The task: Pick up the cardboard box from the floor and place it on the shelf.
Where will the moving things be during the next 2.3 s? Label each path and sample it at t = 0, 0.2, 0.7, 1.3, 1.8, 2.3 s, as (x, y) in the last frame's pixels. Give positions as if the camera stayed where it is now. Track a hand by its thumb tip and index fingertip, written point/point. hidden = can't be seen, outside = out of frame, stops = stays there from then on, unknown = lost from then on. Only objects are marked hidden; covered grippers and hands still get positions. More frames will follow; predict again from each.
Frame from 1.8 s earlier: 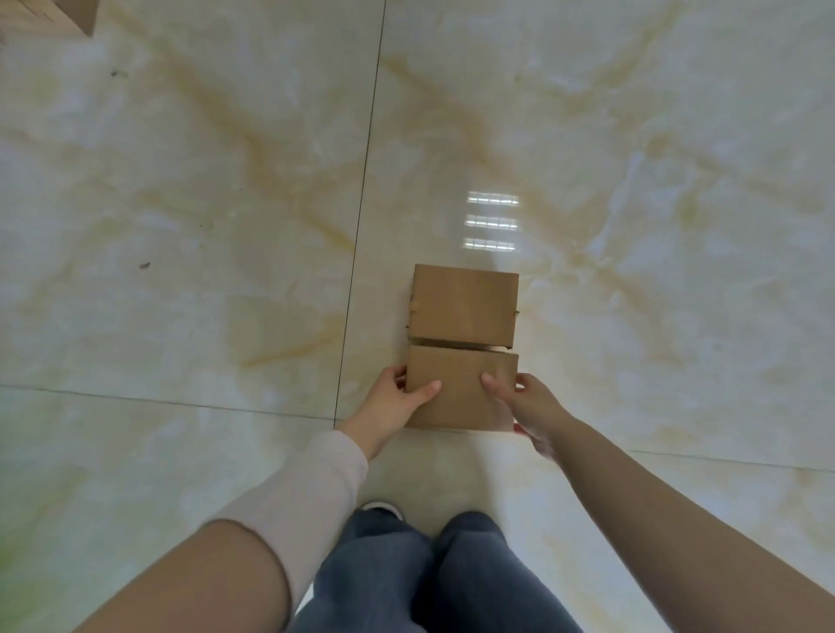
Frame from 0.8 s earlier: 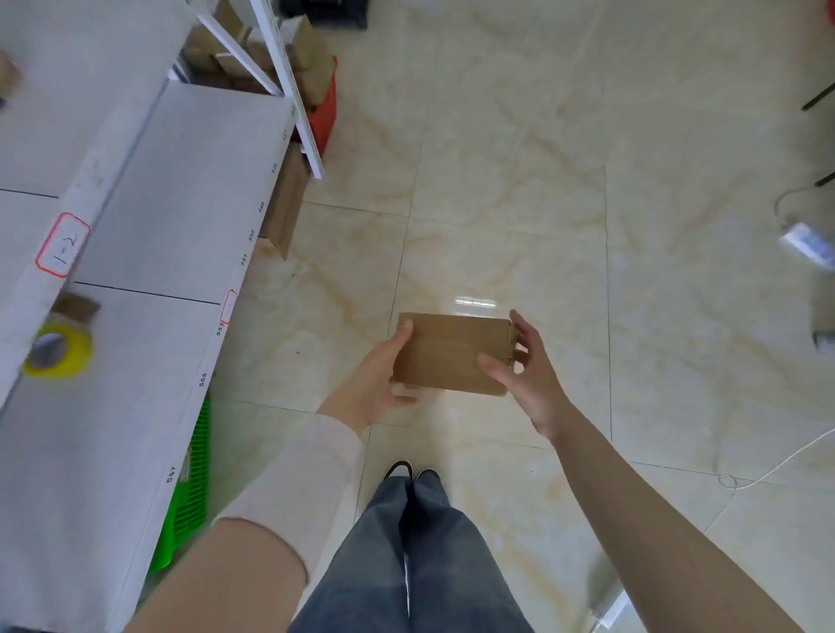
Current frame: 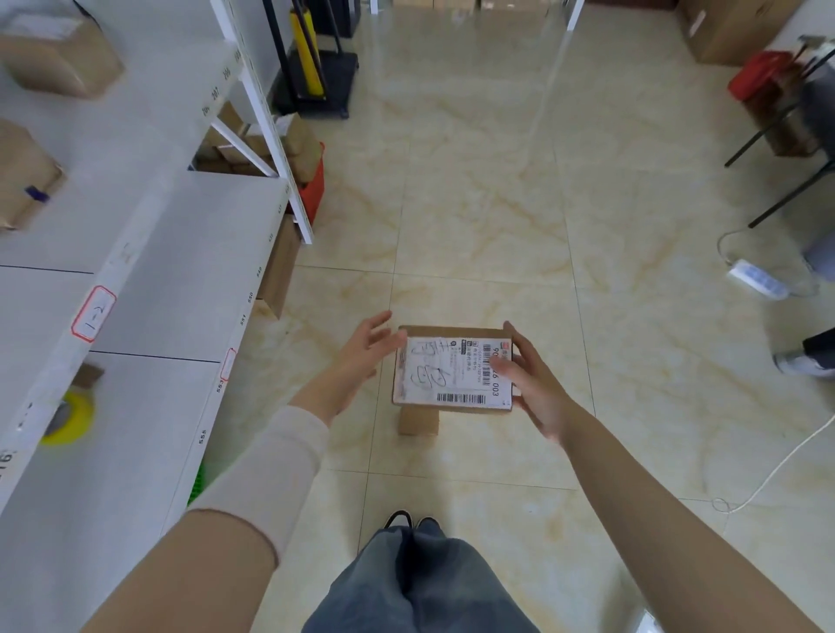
small cardboard box labeled 青岛: (453, 369) (456, 396) (447, 326) (456, 306) (462, 300) (529, 292)
left hand: (408, 333)/(394, 313) (443, 370)/(449, 330) (427, 314)/(420, 298) (423, 302)/(419, 280) (427, 295)/(426, 272) (502, 281)/(493, 269)
right hand: (481, 362)/(498, 324) (474, 363)/(463, 318) (468, 334)/(482, 304) (495, 306)/(486, 290) (496, 303)/(496, 285) (563, 293)/(552, 287)

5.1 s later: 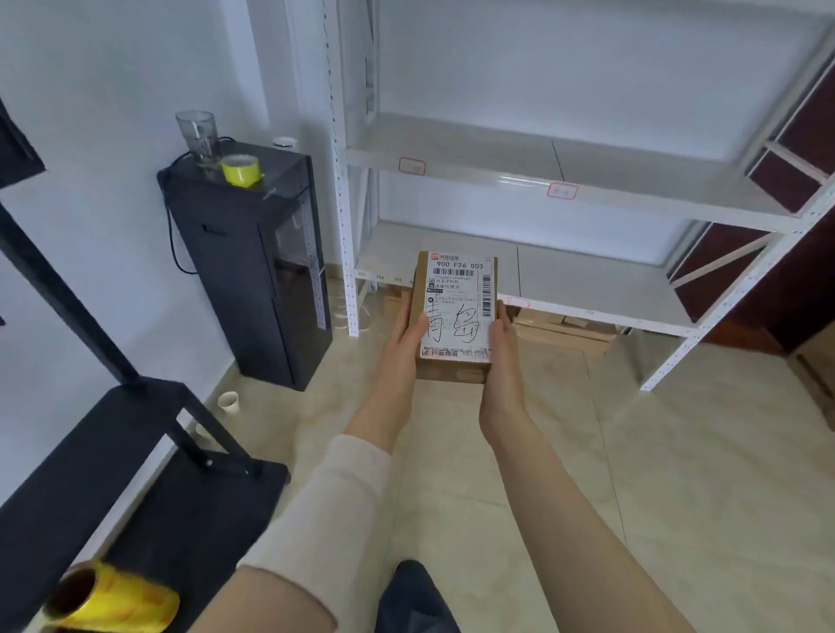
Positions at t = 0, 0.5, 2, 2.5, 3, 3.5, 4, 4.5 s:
small cardboard box labeled 青岛: (455, 315) (420, 120) outside outside outside stops
left hand: (430, 312)/(421, 287) (407, 108)/(394, 109) outside outside outside outside outside outside
right hand: (490, 320)/(492, 300) (442, 123)/(445, 117) outside outside outside outside outside outside

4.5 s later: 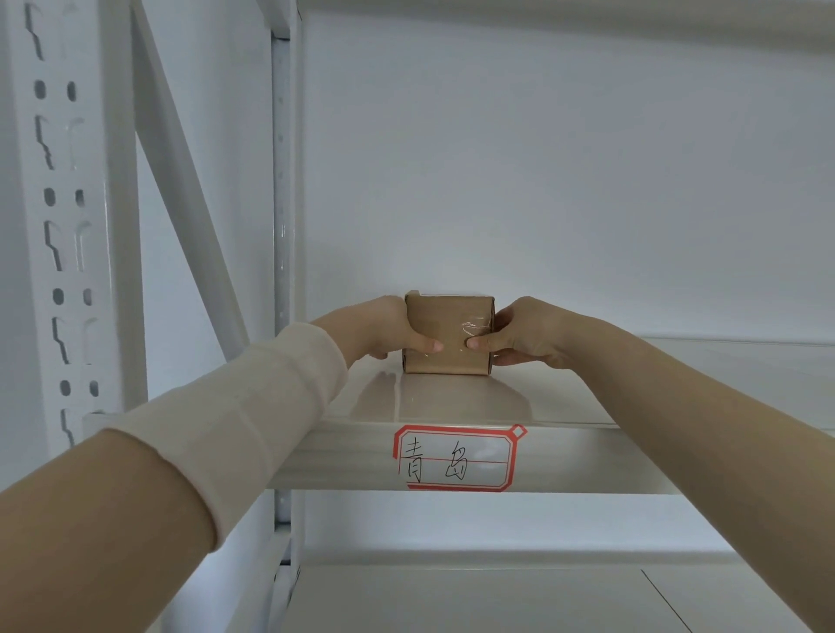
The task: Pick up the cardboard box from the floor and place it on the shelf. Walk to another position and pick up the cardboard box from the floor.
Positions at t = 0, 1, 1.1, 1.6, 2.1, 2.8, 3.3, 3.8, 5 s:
small cardboard box labeled 青岛: (449, 334) (584, 397) (584, 397) hidden hidden hidden hidden hidden hidden
left hand: (444, 347)/(417, 331) (439, 499)/(390, 421) (378, 624)/(340, 508) unknown
right hand: (463, 348)/(478, 337) (481, 476)/(462, 402) (460, 557)/(433, 466) unknown

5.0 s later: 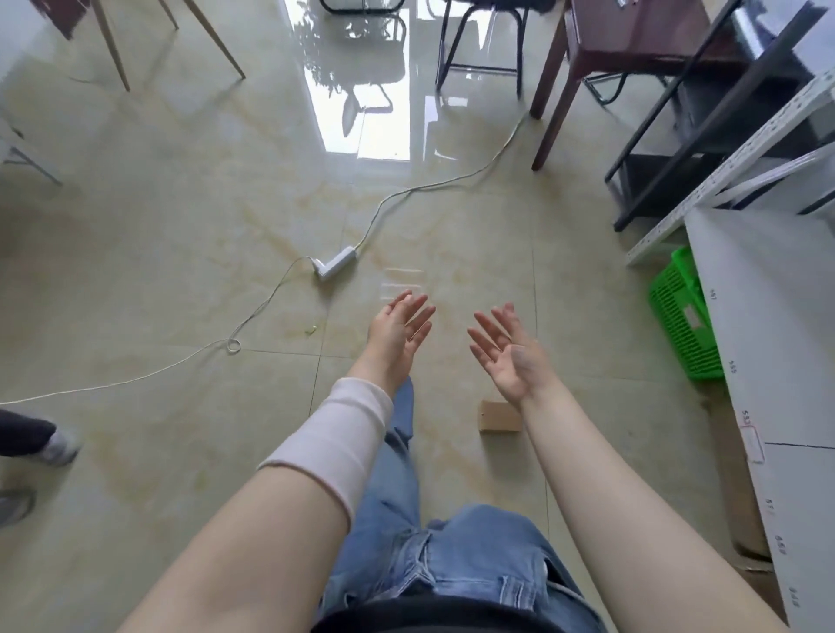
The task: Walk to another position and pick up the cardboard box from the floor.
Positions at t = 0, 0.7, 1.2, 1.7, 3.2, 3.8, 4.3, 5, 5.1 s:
small cardboard box labeled 济南: (500, 416) (500, 416) (500, 416) (500, 416) (500, 416) (499, 416) (529, 403) (626, 376) (629, 368)
left hand: (414, 297)/(414, 292) (542, 88)/(541, 99) (725, 52)/(720, 67) (782, 145)/(777, 170) (554, 387)/(558, 401) (513, 419)/(519, 426) (557, 420)/(551, 413) (672, 356)/(685, 408) (677, 348)/(684, 401)
right hand: (500, 305)/(486, 310) (598, 111)/(584, 115) (755, 83)/(739, 94) (759, 165)/(748, 188) (532, 384)/(509, 393) (492, 417)/(479, 421) (519, 396)/(507, 405) (589, 384)/(607, 386) (598, 370)/(600, 385)

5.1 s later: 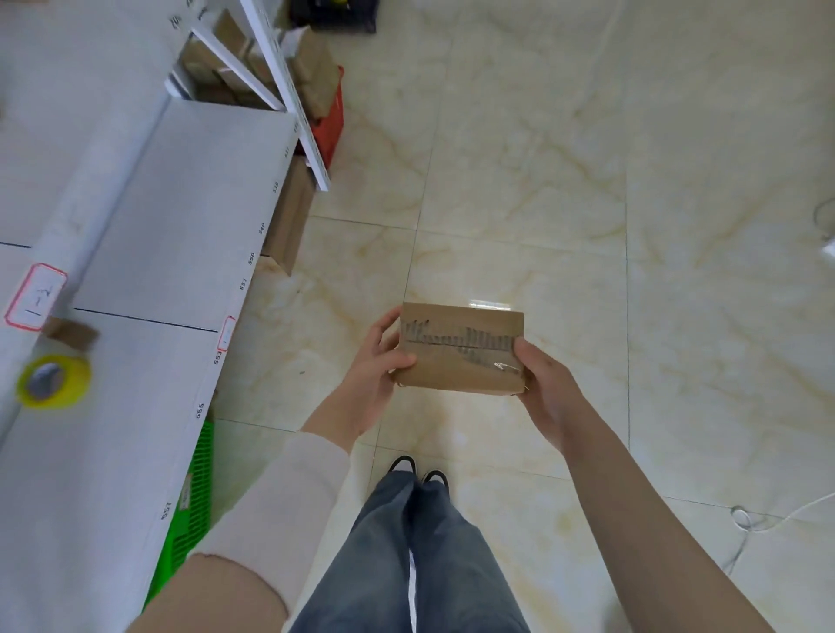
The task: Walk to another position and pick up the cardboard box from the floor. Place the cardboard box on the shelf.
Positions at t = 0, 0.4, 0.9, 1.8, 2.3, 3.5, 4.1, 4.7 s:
small cardboard box labeled 济南: (461, 348) (443, 367) (446, 373) (458, 315) (468, 278) (501, 23) outside outside
left hand: (417, 357)/(410, 311) (418, 353)/(394, 298) (387, 309)/(395, 282) (432, 295)/(426, 270) (428, 277)/(420, 237) (472, 8)/(467, 13) outside outside
right hand: (509, 343)/(486, 339) (527, 334)/(477, 344) (493, 357)/(475, 339) (478, 325)/(498, 290) (508, 286)/(502, 259) (533, 2)/(517, 31) outside outside

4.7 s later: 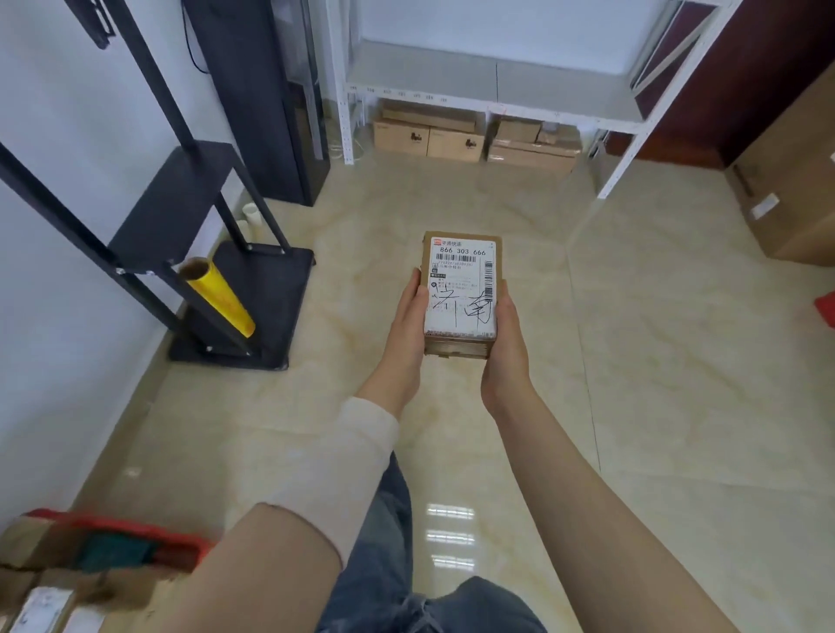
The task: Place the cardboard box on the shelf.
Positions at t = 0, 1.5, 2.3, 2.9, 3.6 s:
small cardboard box labeled 济南: (461, 294) outside outside stops
left hand: (426, 282)/(423, 265) outside outside outside outside
right hand: (499, 290)/(487, 279) outside outside outside outside

